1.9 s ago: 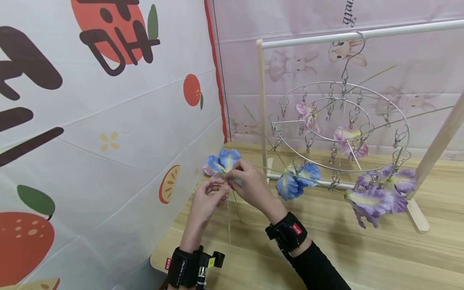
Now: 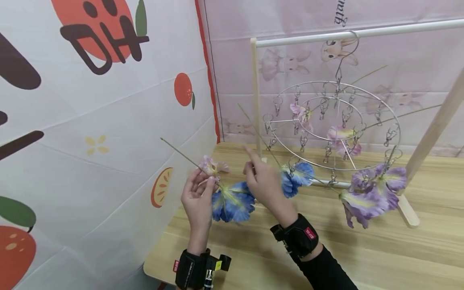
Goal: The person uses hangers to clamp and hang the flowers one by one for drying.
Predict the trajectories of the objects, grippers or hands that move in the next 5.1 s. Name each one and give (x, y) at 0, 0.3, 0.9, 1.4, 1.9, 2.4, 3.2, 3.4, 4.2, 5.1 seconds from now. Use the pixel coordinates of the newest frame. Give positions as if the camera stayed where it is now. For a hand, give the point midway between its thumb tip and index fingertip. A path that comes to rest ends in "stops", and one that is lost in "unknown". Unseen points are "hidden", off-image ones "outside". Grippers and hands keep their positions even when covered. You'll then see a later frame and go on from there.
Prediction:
blue artificial iris flower: (233, 201) (240, 205) (252, 210) (259, 214) (265, 217) (269, 216) (303, 202) (307, 205) (290, 210) (291, 210)
left hand: (206, 173) (214, 174) (226, 175) (234, 176) (242, 178) (249, 176) (291, 160) (296, 162) (290, 167) (287, 168)
right hand: (240, 155) (264, 148) (286, 156) (321, 161) (317, 155) (313, 156) (326, 157) (327, 157) (295, 168) (289, 157)

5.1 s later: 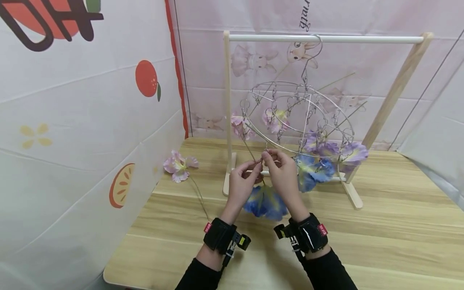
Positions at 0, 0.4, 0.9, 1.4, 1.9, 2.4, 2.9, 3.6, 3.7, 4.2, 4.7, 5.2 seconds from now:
blue artificial iris flower: (265, 202) (269, 195) (271, 193) (266, 193) (259, 188) (239, 150) stops
pink artificial iris flower: (179, 165) (179, 165) (179, 165) (179, 165) (179, 165) (179, 165) (179, 165) (179, 165) (179, 165) (181, 164) (181, 161) (169, 154)
left hand: (258, 163) (254, 155) (257, 150) (256, 148) (249, 145) (208, 165) (179, 183) (192, 191) (195, 194) (201, 198) (194, 182) (188, 171)
right hand: (260, 152) (261, 151) (260, 150) (258, 151) (248, 160) (209, 179) (183, 178) (203, 189) (203, 192) (203, 201) (206, 193) (202, 191)

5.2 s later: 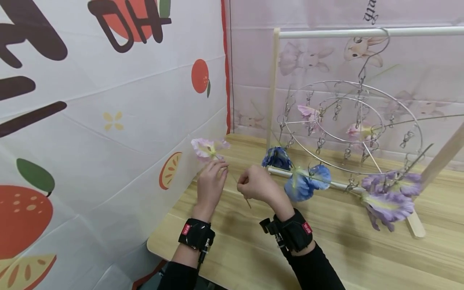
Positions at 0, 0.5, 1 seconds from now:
pink artificial iris flower: (209, 149) (212, 162) hidden
right hand: (235, 188) (236, 172) unknown

